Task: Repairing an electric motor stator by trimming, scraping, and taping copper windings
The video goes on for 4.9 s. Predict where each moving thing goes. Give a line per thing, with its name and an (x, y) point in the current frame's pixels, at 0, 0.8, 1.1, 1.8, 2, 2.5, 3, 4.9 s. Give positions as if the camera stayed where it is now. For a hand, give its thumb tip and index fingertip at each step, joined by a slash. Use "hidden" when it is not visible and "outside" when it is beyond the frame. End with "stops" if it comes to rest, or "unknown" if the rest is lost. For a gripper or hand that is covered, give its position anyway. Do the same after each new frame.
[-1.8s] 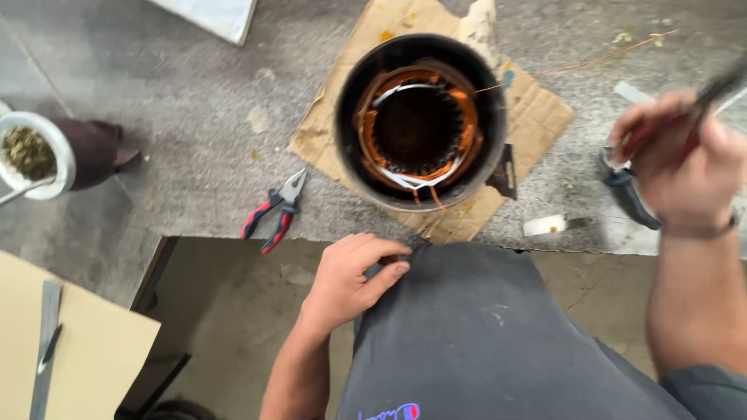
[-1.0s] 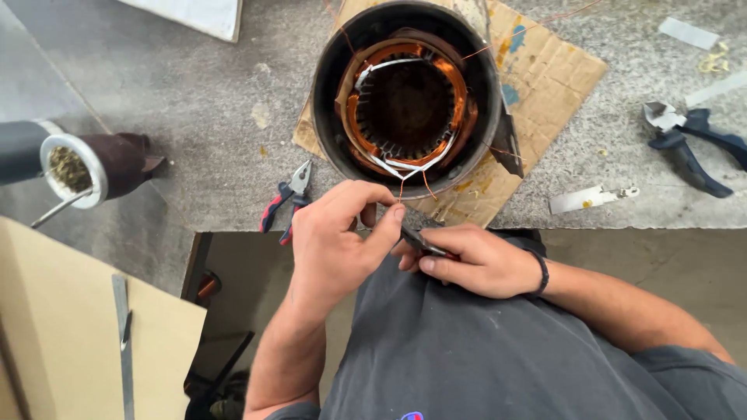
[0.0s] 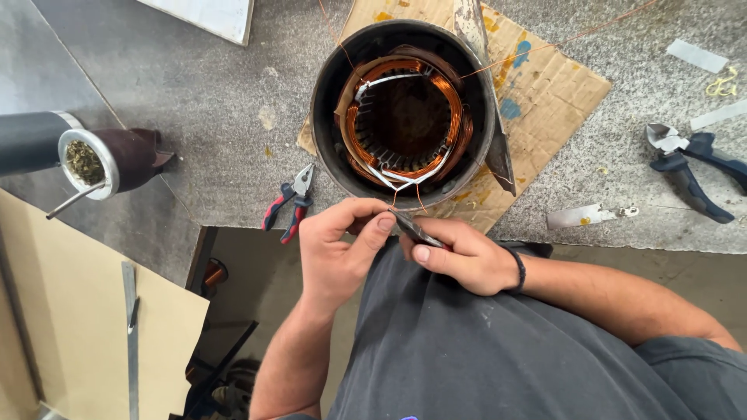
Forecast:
red-handled needle-nose pliers: (418, 234) (412, 232) (409, 233) (396, 228) (394, 226) (394, 229) (397, 223) (383, 217)
flat metal scraper blade: (588, 215) (588, 215) (588, 215) (590, 218) (591, 215) (602, 257) (427, 190) hidden
left hand: (392, 214)/(392, 213) (414, 228)/(433, 239) (433, 235)/(441, 260) (422, 231)/(411, 253) (420, 230)/(410, 253) (418, 236)/(415, 247) (415, 227)/(396, 252) (391, 215)/(379, 227)
right hand: (411, 248)/(412, 261) (407, 272)/(412, 279) (396, 266)/(397, 264) (610, 220)/(620, 217) (600, 224)/(618, 199) (603, 260)/(591, 258) (441, 198)/(425, 164) unknown

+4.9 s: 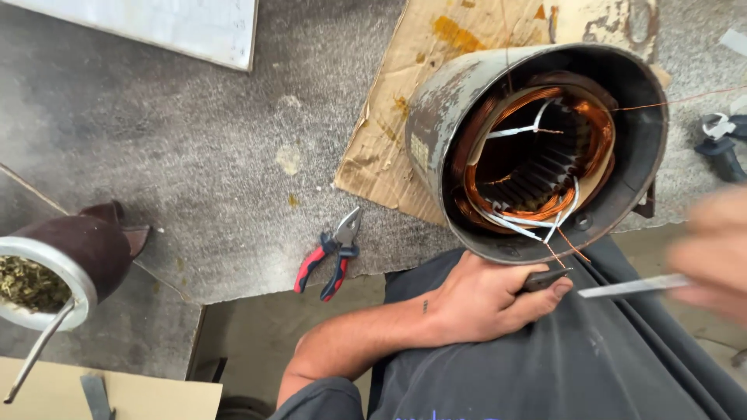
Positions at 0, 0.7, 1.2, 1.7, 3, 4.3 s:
left hand: (561, 284)/(521, 292) (555, 289)/(538, 279) (555, 287)/(543, 278) (553, 285)/(539, 279) (552, 286)/(537, 279) (551, 286)/(551, 278)

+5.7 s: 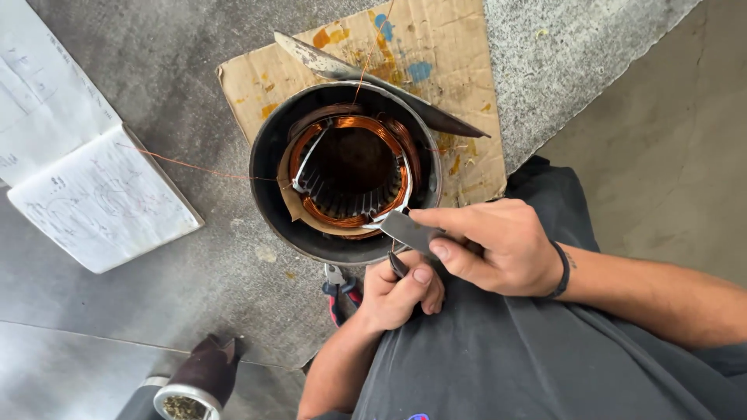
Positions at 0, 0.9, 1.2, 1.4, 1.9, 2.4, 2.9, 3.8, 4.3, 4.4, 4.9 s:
red-handled needle-nose pliers: (400, 268) (395, 269) (397, 266) (395, 265) (389, 263) (378, 258) (377, 259) (377, 260) (389, 257) (387, 257) (395, 259)
flat metal scraper blade: (418, 234) (416, 233) (414, 245) (413, 232) (408, 229) (405, 238) (403, 232) (507, 244) (418, 228) (404, 231) (396, 243)
left hand: (431, 266)/(431, 301) (399, 282)/(415, 303) (402, 279)/(417, 300) (400, 279)/(416, 301) (388, 275)/(409, 309) (377, 272)/(393, 307) (376, 268)/(392, 309) (381, 266)/(394, 304) (393, 260)/(419, 290) (393, 260)/(419, 290) (404, 262)/(430, 292)
right hand: (437, 238)/(418, 212) (434, 246)/(415, 214) (436, 251)/(421, 208) (433, 246)/(425, 197) (427, 242)/(420, 197) (424, 249)/(421, 209) (420, 248)/(418, 199) (477, 262)/(480, 216) (439, 209)/(447, 211) (424, 224)/(436, 215) (425, 246)/(429, 227)

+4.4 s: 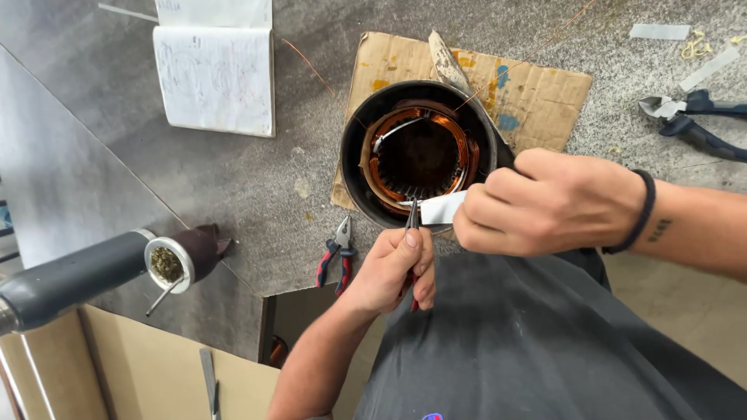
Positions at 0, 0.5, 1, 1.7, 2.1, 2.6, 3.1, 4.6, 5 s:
flat metal scraper blade: (447, 208) (434, 214) (436, 209) (440, 201) stops
left hand: (417, 233)/(418, 270) (423, 239)/(425, 277) (420, 238)/(424, 277) (416, 241)/(423, 278) (413, 239)/(422, 277) (414, 238)/(421, 277) (415, 243)/(423, 282) (414, 248)/(427, 286) (412, 248)/(427, 287)
right hand: (464, 209)/(475, 210) (455, 226)/(464, 217) (456, 222)/(473, 216) (474, 205)/(486, 207) (469, 207)/(484, 207) (472, 203)/(483, 202) (465, 195)/(481, 196) (460, 191)/(466, 187) (458, 194)/(461, 184)

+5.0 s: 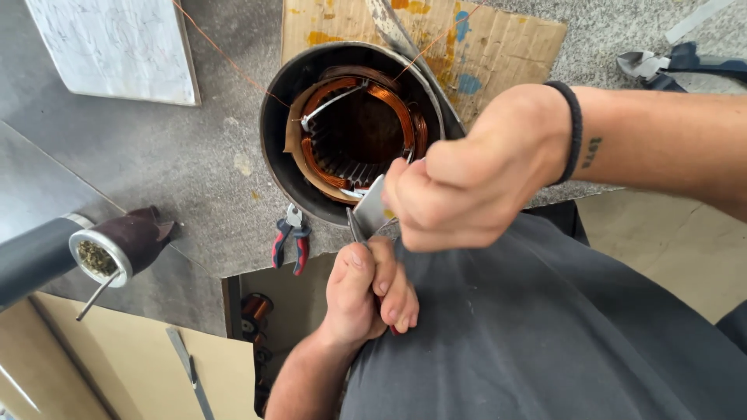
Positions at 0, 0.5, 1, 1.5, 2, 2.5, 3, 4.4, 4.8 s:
red-handled needle-nose pliers: (358, 237) (376, 241) (371, 237) (283, 265) (344, 241) (372, 252) (351, 190) (362, 184) (355, 186)
flat metal scraper blade: (373, 208) (485, 272) (405, 225) (464, 269) (444, 245) (408, 225) (386, 213) (375, 228) (390, 237)
left hand: (359, 249)/(381, 288) (375, 253)/(386, 288) (367, 239)/(373, 293) (292, 279)/(314, 295) (372, 216)/(368, 220) (384, 209)/(379, 212) (369, 196)/(362, 197) (379, 193)/(356, 196) (375, 193)/(346, 192)
right hand: (401, 200)/(406, 184) (487, 291)/(470, 272) (409, 246)/(406, 253) (463, 282)/(462, 275) (448, 251)/(445, 246) (415, 245)/(412, 233) (386, 224)/(380, 245) (373, 224)/(375, 263) (386, 246)/(395, 264)

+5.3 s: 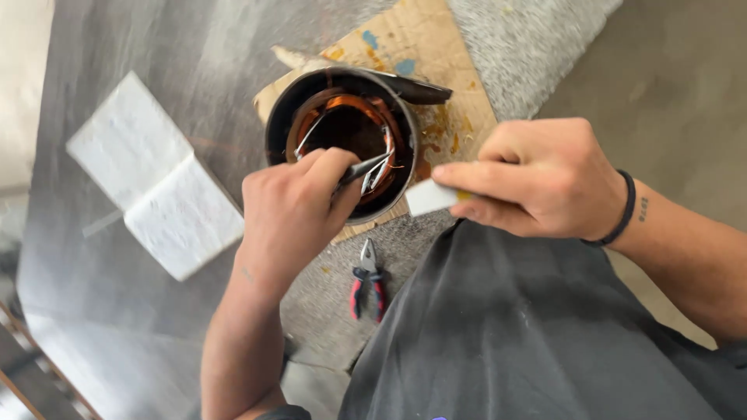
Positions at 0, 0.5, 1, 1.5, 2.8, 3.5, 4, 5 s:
red-handled needle-nose pliers: (355, 171) (359, 149) (365, 143) (363, 141) (364, 139) (306, 153) (267, 220) (335, 235)
flat metal scraper blade: (441, 196) (384, 179) (387, 176) (383, 173) (386, 176) (484, 154) (461, 179) (523, 45)
motor stator with copper windings in metal housing: (343, 142) (343, 142) (343, 142) (343, 142) (343, 142) (343, 142) (351, 148) (386, 124)
left hand: (354, 176)/(344, 178) (358, 164)/(337, 174) (353, 162)/(338, 167) (354, 160)/(339, 167) (346, 164)/(342, 165) (322, 162)/(307, 173) (280, 204)/(287, 190) (335, 238)/(330, 224)
right hand: (458, 207)/(439, 177) (400, 161)/(396, 167) (389, 166)/(411, 166) (384, 166)/(412, 165) (391, 170)/(404, 168) (506, 155)/(485, 137) (468, 178)/(468, 174) (527, 50)/(528, 47)

